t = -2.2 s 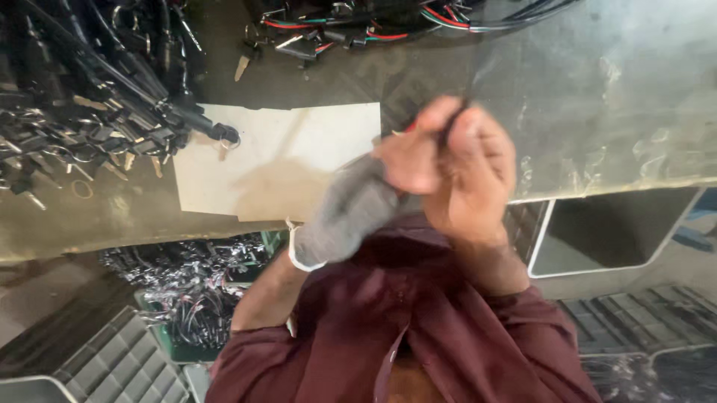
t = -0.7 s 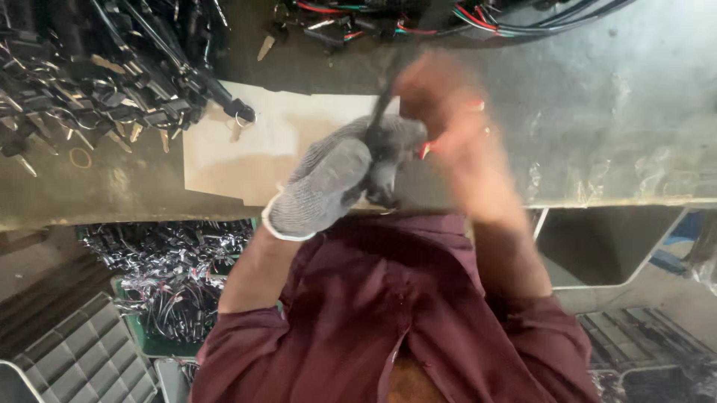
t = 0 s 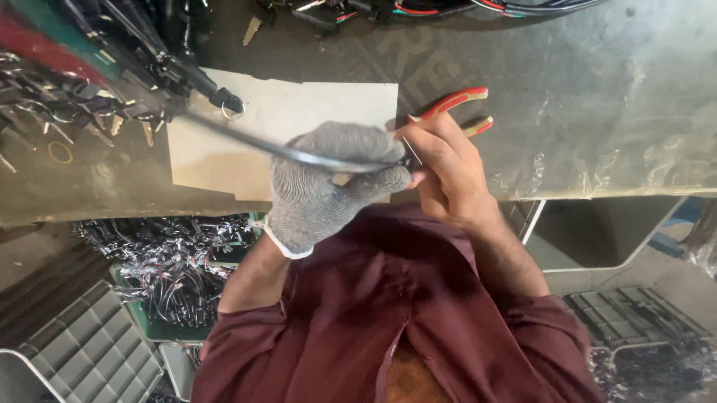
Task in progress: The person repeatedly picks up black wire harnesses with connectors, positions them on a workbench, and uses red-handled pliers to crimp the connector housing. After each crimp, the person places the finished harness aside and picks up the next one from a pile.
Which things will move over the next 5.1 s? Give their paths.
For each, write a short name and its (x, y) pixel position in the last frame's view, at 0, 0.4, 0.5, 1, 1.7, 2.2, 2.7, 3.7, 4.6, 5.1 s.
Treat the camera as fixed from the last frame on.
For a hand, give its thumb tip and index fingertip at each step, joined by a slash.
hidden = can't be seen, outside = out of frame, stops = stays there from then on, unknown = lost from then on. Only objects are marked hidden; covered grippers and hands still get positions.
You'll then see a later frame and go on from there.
red-handled needle-nose pliers: (437, 119) (437, 119) (437, 119) (437, 119) (437, 119) (437, 119) (459, 151) (436, 167) (437, 177) (424, 127)
black wire harness with key switch: (303, 159) (299, 149) (301, 141) (331, 100) (324, 173) (330, 91) (458, 146) (447, 129) (473, 185) (363, 117)
left hand: (401, 178)/(384, 148) (393, 181)/(381, 147) (397, 185)/(384, 149) (407, 158)/(364, 82) (402, 206)/(401, 203) (332, 137)/(348, 110) (405, 204)/(418, 170) (408, 197)/(381, 136) (415, 231)/(422, 154) (334, 159)/(316, 118)
right hand: (415, 171)/(407, 133) (403, 171)/(402, 136) (400, 169)/(401, 135) (410, 152)/(391, 146) (395, 209)/(366, 188) (391, 185)/(418, 105) (437, 153)/(439, 135) (410, 156)/(432, 137) (387, 163)/(425, 152) (409, 140)/(435, 103)

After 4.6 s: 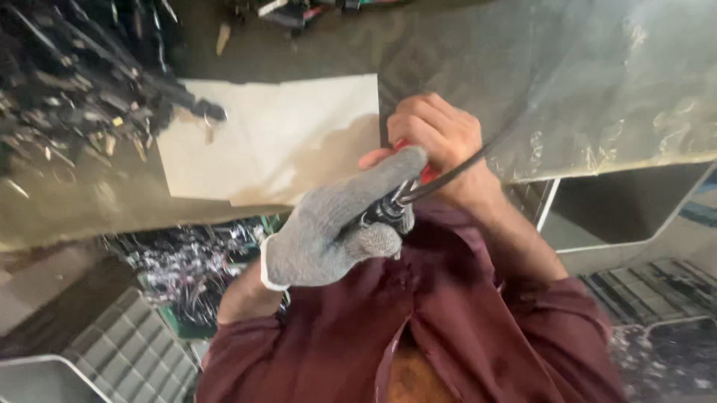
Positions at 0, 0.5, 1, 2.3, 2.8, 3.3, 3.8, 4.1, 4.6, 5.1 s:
red-handled needle-nose pliers: (419, 168) (407, 117) (430, 92) stops
black wire harness with key switch: (454, 174) (339, 113) hidden hidden hidden hidden hidden hidden hidden hidden
black wire harness with key switch: hidden hidden hidden (383, 144) (418, 177) (289, 163) (274, 171) (259, 163) (286, 106) (269, 148)
left hand: (399, 225)/(398, 146) (317, 159)/(291, 119) (250, 84)/(200, 28) (391, 216)/(412, 198) (404, 205)/(418, 177) (371, 155)/(353, 121) (380, 178)/(362, 140) (379, 170)/(368, 146) (379, 152)/(369, 109) (382, 198)/(391, 154)
right hand: (372, 157)/(408, 142) (396, 131)/(417, 90) (411, 17)/(392, 15) (402, 219)/(394, 138) (680, 186)/(671, 160) (399, 154)/(392, 114) (390, 162)/(386, 124) (385, 160)/(378, 124) (390, 149)/(376, 123) (378, 180)/(366, 169)

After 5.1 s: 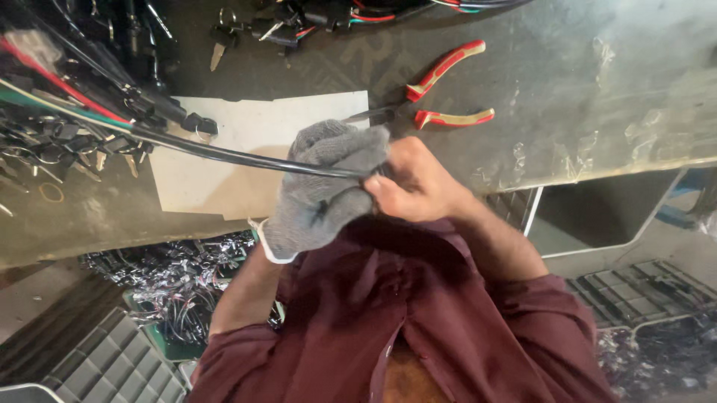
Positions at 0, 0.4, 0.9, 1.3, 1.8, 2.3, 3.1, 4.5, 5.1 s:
red-handled needle-nose pliers: (422, 105) (422, 105) (420, 113) (409, 152) (399, 150) (407, 168) (404, 176) (423, 142) (416, 132)
black wire harness with key switch: (263, 162) (310, 102) (332, 103) (413, 130) (405, 121) (416, 122) (451, 165) (387, 105) (418, 88)
left hand: (376, 210)/(384, 167) (365, 172)/(372, 177) (319, 153)/(329, 126) (356, 188)/(364, 143) (366, 216)/(350, 148) (369, 185)/(340, 147) (390, 237)/(389, 160) (382, 181)/(338, 120) (377, 172)/(357, 107)
right hand: (370, 191)/(358, 181) (370, 186)/(358, 141) (405, 140)/(436, 84) (396, 152)/(400, 134) (386, 151)/(394, 131) (395, 159)/(413, 144) (356, 172)/(390, 154) (422, 107)/(446, 114) (415, 106)/(456, 111)

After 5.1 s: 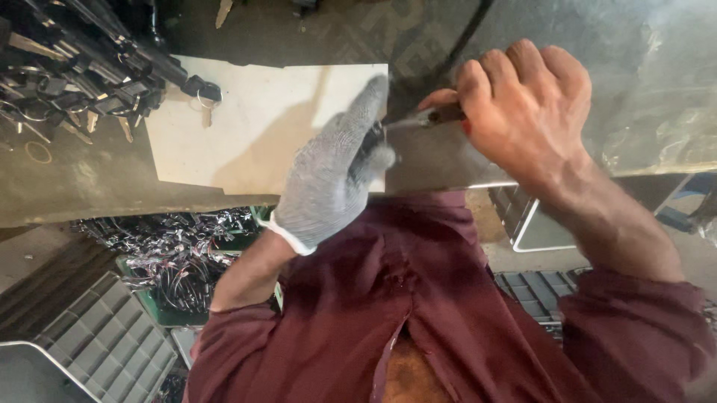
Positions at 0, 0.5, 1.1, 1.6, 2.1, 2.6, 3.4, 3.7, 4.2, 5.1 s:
red-handled needle-nose pliers: (444, 114) (450, 111) (424, 144) (435, 164) (426, 152) (457, 91) stops
black wire harness with key switch: (448, 65) (459, 115) (463, 120) (489, 141) (456, 111) hidden hidden hidden hidden hidden
black wire harness with key switch: hidden hidden hidden hidden hidden hidden (511, 79) (374, 235) (455, 239) (304, 136)
left hand: (392, 156)/(379, 82) (394, 205)/(389, 103) (404, 188)/(382, 114) (418, 221)/(419, 140) (406, 179)/(391, 106) (95, 15)/outside (416, 178)/(412, 151) (320, 137)/(360, 119) (438, 270)/(467, 208) (394, 146)/(386, 119)
right hand: (440, 85)/(485, 94) (401, 109)/(441, 73) (412, 143)/(421, 118) (393, 143)/(434, 140) (414, 153)/(422, 130) (536, 2)/outside (502, 123)/(449, 145) (387, 248)/(393, 240) (513, 328)/(439, 242) (393, 156)/(398, 117)

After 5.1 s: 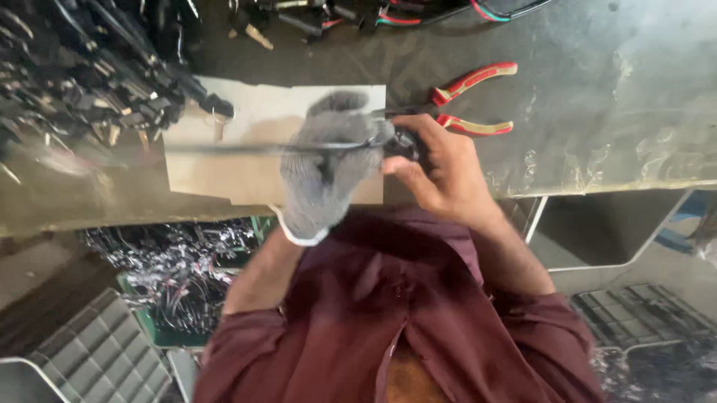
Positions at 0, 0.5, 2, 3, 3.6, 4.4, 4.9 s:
red-handled needle-nose pliers: (445, 109) (445, 109) (445, 109) (487, 139) (429, 161) (431, 173) (419, 173)
black wire harness with key switch: (308, 148) (287, 197) (293, 167) (438, 121) (460, 139) (447, 130) (443, 122)
left hand: (390, 154)/(382, 130) (399, 196)/(380, 173) (390, 207)/(396, 177) (377, 186)/(401, 154) (381, 192)/(395, 160) (392, 188)/(376, 144) (403, 203)/(387, 126)
right hand: (391, 168)/(396, 133) (413, 173)/(409, 139) (386, 206)/(355, 187) (430, 167)/(426, 144) (385, 151)/(433, 146) (424, 164)/(432, 148) (397, 160)/(418, 150)

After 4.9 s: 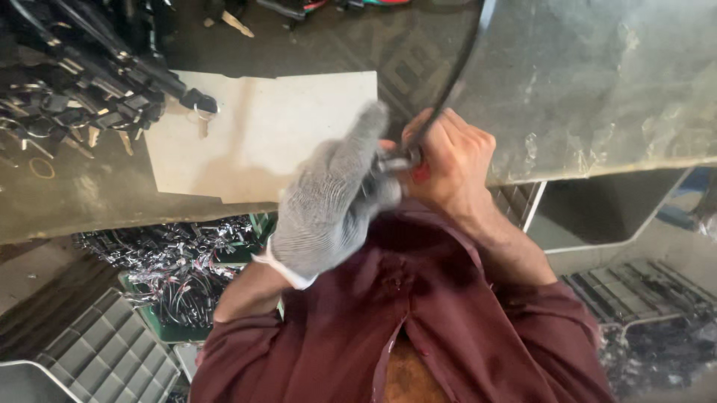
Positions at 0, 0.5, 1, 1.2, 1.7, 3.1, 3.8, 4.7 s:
red-handled needle-nose pliers: (414, 163) (409, 156) (431, 102) stops
black wire harness with key switch: (437, 110) (386, 142) hidden hidden hidden hidden hidden hidden
black wire harness with key switch: hidden hidden hidden outside (455, 127) (360, 175) (386, 169) (288, 147)
left hand: (398, 197)/(377, 117) (387, 179)/(363, 104) (23, 68)/outside (241, 98)/(215, 64) (387, 210)/(413, 182) (345, 203)/(356, 177) (372, 168)/(394, 165) (400, 178)/(380, 146)
right hand: (391, 150)/(413, 139) (393, 154)/(399, 127) (486, 27)/outside (527, 31)/(521, 4) (447, 134)/(527, 82) (405, 206)/(418, 174) (538, 91)/(555, 7) (398, 165)/(401, 127)

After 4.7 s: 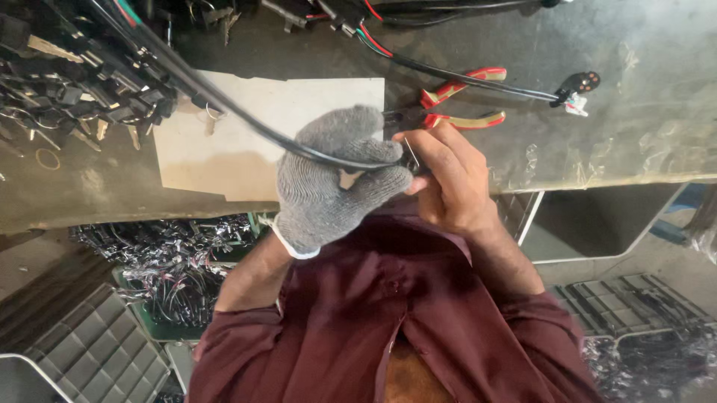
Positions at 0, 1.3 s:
black wire harness with key switch: (297, 148) (347, 177)
left hand: (404, 182)/(387, 150) (396, 208)/(401, 202)
right hand: (403, 169)/(407, 133) (390, 211)/(366, 188)

